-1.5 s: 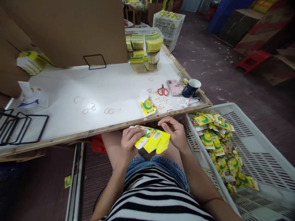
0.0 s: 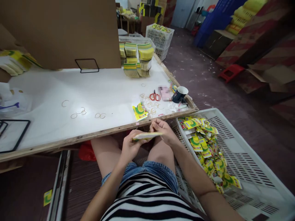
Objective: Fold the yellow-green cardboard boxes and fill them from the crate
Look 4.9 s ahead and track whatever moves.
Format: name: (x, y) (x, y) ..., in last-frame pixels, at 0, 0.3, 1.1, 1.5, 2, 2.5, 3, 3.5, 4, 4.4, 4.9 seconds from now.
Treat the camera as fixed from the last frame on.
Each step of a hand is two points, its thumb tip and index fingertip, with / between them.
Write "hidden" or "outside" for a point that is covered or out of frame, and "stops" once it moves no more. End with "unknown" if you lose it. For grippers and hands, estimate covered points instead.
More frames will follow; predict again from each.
stack of flat yellow-green boxes: (147, 136) (136, 122) (137, 106) (134, 105) stops
yellow-green cardboard box: hidden hidden hidden hidden (136, 110) (141, 127) (141, 131) (146, 133) (146, 137) (147, 138) (145, 140)
left hand: (148, 141)/(147, 137) (138, 112)/(134, 113) (137, 109)/(130, 101) (138, 111)/(128, 102) (129, 110)/(125, 106) (136, 133)/(141, 125) (140, 130)/(141, 127) (145, 135)/(139, 121) (144, 139)/(143, 130) (145, 140)/(141, 123) (144, 138)/(144, 128)
right hand: (153, 122)/(153, 127) (166, 100)/(166, 102) (141, 115)/(142, 111) (143, 114)/(142, 112) (144, 114)/(142, 113) (148, 131)/(148, 128) (146, 135)/(147, 136) (150, 134)/(150, 124) (150, 136)/(147, 132) (152, 132)/(150, 134) (147, 136)/(147, 128)

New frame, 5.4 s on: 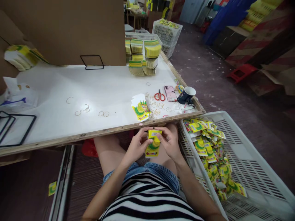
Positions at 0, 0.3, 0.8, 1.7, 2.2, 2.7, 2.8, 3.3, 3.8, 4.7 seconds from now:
yellow-green cardboard box: (153, 143) (210, 118) hidden hidden hidden hidden hidden hidden hidden hidden
yellow-green cardboard box: hidden hidden hidden (140, 108) (142, 107) (145, 122) (145, 124) (145, 124) (151, 145) (150, 144)
left hand: (153, 140)/(152, 130) (139, 114)/(131, 107) (134, 107)/(133, 108) (136, 114)/(135, 112) (137, 115)/(135, 111) (142, 124)/(148, 119) (143, 124)/(147, 120) (146, 129)/(137, 118) (150, 147)/(147, 135) (150, 141)/(149, 129)
right hand: (159, 134)/(157, 130) (205, 135)/(218, 137) (171, 129)/(172, 129) (156, 123)/(155, 122) (151, 113)/(151, 115) (150, 128)/(150, 126) (151, 128)/(150, 128) (150, 131)/(152, 129) (156, 134)/(154, 141) (151, 136)/(151, 130)

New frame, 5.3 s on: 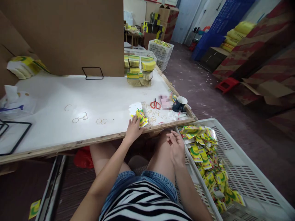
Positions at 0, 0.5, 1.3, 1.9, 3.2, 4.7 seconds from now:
yellow-green cardboard box: (168, 141) (184, 134) hidden hidden hidden hidden
yellow-green cardboard box: hidden (146, 117) (196, 134) (152, 135) (152, 143) (154, 151)
left hand: (144, 127)/(141, 118) (147, 133)/(152, 131) (149, 132)/(149, 128) (154, 145)/(157, 136) (151, 141)/(154, 141) (154, 149)/(154, 137)
right hand: (172, 133)/(173, 132) (149, 122)/(151, 119) (196, 137)/(200, 138) (158, 142)/(157, 140) (157, 139)/(159, 134) (157, 146)/(157, 139)

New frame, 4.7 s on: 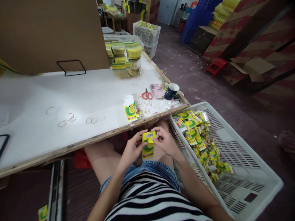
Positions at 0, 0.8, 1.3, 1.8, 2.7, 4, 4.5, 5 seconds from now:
yellow-green cardboard box: (148, 144) (148, 145) (210, 125) hidden hidden hidden hidden hidden
yellow-green cardboard box: hidden hidden hidden (130, 111) (135, 124) (146, 142) (146, 141) (171, 131)
right hand: (151, 139)/(151, 132) (150, 137)/(148, 131) (164, 124)/(164, 122) (128, 118)/(134, 108) (140, 126)/(141, 124) (152, 131)/(149, 127) (147, 136)/(147, 128) (177, 128)/(178, 124)

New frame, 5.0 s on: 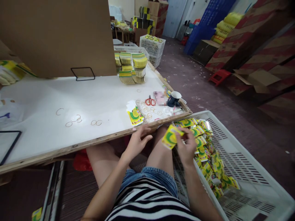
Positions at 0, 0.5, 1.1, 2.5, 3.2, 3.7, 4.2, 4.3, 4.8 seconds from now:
yellow-green cardboard box: hidden hidden (142, 118) (148, 139) (148, 142) (146, 140) (148, 142) (152, 142) (217, 137)
left hand: (150, 135)/(149, 125) (139, 125)/(138, 118) (135, 122)/(134, 116) (147, 140)/(144, 130) (147, 140)/(147, 128) (146, 139)/(146, 128) (149, 140)/(147, 128) (151, 140)/(150, 129) (140, 124)/(139, 116)
right hand: (178, 133)/(180, 130) (151, 120)/(151, 119) (147, 120)/(148, 119) (152, 135)/(151, 126) (157, 132)/(151, 129) (151, 136)/(149, 128) (153, 133)/(150, 128) (155, 133)/(152, 128) (181, 132)/(182, 130)

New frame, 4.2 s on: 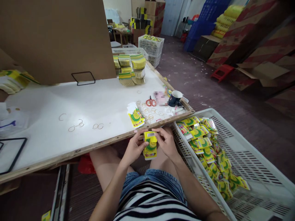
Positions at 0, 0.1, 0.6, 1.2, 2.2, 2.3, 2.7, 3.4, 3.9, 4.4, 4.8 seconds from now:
yellow-green cardboard box: (150, 145) (153, 144) (222, 138) hidden hidden hidden hidden hidden hidden hidden hidden
yellow-green cardboard box: hidden hidden hidden (136, 116) (141, 118) (142, 119) (139, 129) (141, 138) (145, 142) (149, 144) (152, 147)
left hand: (150, 143)/(149, 131) (153, 143)/(152, 132) (142, 126)/(140, 118) (140, 129)/(139, 119) (136, 124)/(134, 119) (135, 124)/(134, 119) (135, 131)/(142, 128) (140, 141)/(146, 135) (143, 143)/(145, 138) (149, 147)/(142, 132) (151, 152)/(149, 136)
right hand: (154, 135)/(151, 131) (157, 135)/(153, 131) (183, 133)/(185, 131) (141, 121)/(141, 119) (150, 121)/(150, 121) (150, 124)/(150, 123) (146, 136)/(145, 133) (146, 141)/(145, 140) (146, 148)/(149, 146) (150, 147)/(154, 137) (156, 146)/(156, 137)

